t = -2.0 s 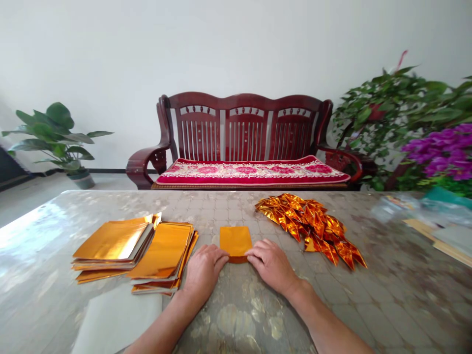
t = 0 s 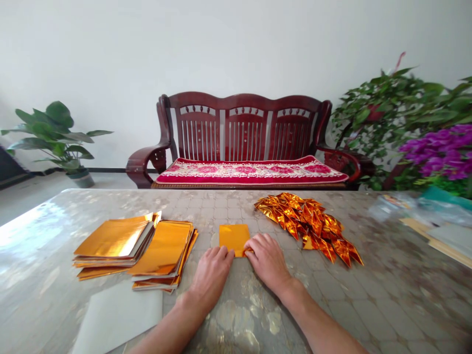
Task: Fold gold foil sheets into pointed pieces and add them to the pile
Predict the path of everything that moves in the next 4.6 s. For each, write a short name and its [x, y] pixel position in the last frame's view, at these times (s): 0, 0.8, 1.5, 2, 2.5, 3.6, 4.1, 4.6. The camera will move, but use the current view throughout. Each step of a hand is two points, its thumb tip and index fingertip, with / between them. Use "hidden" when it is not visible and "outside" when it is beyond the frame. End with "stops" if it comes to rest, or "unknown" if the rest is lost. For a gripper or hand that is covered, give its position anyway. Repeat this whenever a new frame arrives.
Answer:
left hand: [230, 265]/[234, 257] [223, 273]/[230, 256] [222, 256]/[221, 257] [224, 254]/[217, 249] [224, 253]/[218, 247] [223, 252]/[224, 243] [224, 252]/[226, 250] [224, 253]/[226, 251]
right hand: [247, 249]/[246, 250] [251, 261]/[244, 258] [255, 258]/[251, 260] [254, 255]/[252, 259] [252, 255]/[251, 259] [251, 253]/[250, 252] [251, 251]/[250, 247] [251, 249]/[249, 247]

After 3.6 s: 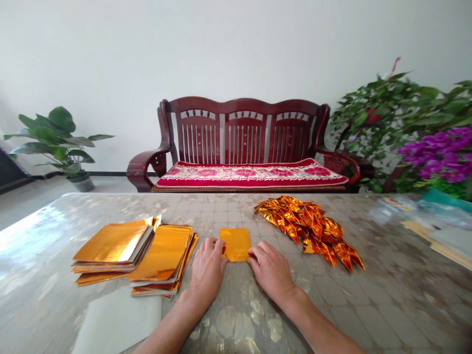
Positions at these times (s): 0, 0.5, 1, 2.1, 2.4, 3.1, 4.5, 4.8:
left hand: [223, 256]/[224, 247] [224, 256]/[226, 254] [224, 257]/[226, 255] [229, 252]/[230, 258] [227, 253]/[229, 254] [232, 258]/[231, 265] [228, 251]/[220, 258] [227, 253]/[221, 257]
right hand: [251, 257]/[250, 256] [252, 255]/[250, 251] [252, 254]/[250, 251] [249, 255]/[246, 238] [246, 255]/[244, 242] [243, 261]/[241, 260] [251, 254]/[251, 257] [252, 253]/[250, 255]

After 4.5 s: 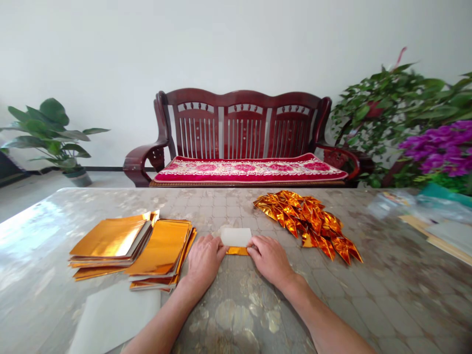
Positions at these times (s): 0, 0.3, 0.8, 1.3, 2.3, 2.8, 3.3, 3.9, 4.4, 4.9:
left hand: [226, 246]/[219, 252] [225, 247]/[220, 251] [225, 247]/[223, 239] [232, 261]/[239, 252] [219, 266]/[226, 260] [224, 254]/[225, 255] [226, 252]/[228, 249] [226, 252]/[234, 241] [222, 242]/[226, 231] [226, 239]/[226, 229]
right hand: [250, 248]/[250, 251] [251, 247]/[249, 249] [251, 247]/[250, 249] [252, 245]/[250, 248] [255, 245]/[254, 239] [245, 255]/[243, 249] [245, 251]/[245, 251] [250, 241]/[248, 246] [248, 246]/[244, 237] [249, 243]/[243, 240]

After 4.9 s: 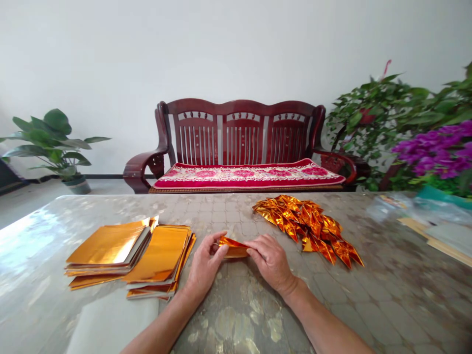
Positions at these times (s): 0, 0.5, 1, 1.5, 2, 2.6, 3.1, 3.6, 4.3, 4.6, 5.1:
gold foil sheet: [235, 248] [235, 264] [235, 266] [235, 258] [230, 257] [233, 254] [240, 253] [239, 249] [238, 259] [237, 260] [240, 257]
left hand: [225, 244]/[225, 234] [227, 244]/[224, 248] [227, 246]/[224, 246] [223, 248]/[222, 243] [222, 249]/[229, 240] [223, 257]/[233, 247] [216, 266]/[233, 250] [230, 265]/[236, 258] [225, 263]/[230, 249] [221, 257]/[227, 244] [239, 274]/[241, 256]
right hand: [249, 247]/[243, 244] [250, 248]/[244, 240] [249, 250]/[243, 240] [251, 247]/[249, 231] [244, 263]/[233, 258] [246, 266]/[230, 252] [240, 265]/[232, 253] [240, 268]/[231, 253] [250, 252]/[239, 246] stops

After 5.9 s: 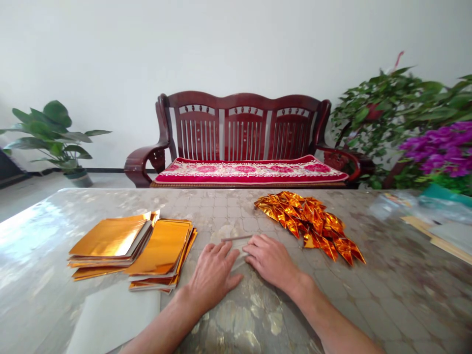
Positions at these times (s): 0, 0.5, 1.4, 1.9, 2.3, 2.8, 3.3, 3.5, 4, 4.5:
left hand: [239, 273]/[239, 256] [226, 262]/[237, 253] [226, 248]/[226, 254] [222, 247]/[224, 245] [223, 248]/[226, 244] [225, 248]/[228, 248] [224, 250]/[228, 250] [224, 250]/[226, 250] [224, 252]/[226, 250] [226, 256]/[224, 252]
right hand: [247, 258]/[247, 255] [245, 249]/[247, 254] [248, 239]/[250, 247] [249, 239]/[250, 245] [248, 241]/[250, 244] [254, 238]/[251, 241] [253, 239]/[253, 243] stops

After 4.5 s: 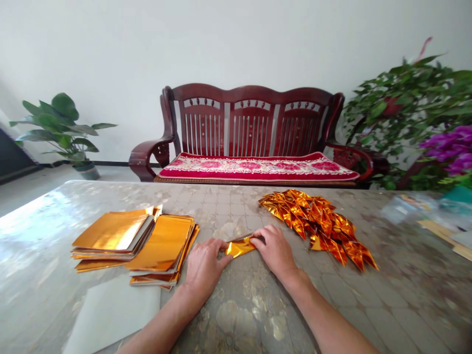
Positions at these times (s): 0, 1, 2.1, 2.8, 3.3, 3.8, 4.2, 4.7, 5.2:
left hand: [229, 255]/[227, 250] [227, 254]/[223, 241] [232, 250]/[230, 248] [231, 249]/[231, 249] [234, 257]/[232, 249] [244, 269]/[241, 245] [242, 269]/[239, 245] [235, 264]/[239, 244] [232, 265]/[237, 244]
right hand: [253, 238]/[254, 239] [246, 251]/[232, 243] [257, 242]/[250, 239] [258, 242]/[257, 242] [258, 241]/[258, 242] [258, 240]/[257, 241] [253, 243]/[249, 247] [249, 251]/[240, 247] [248, 249]/[240, 247]

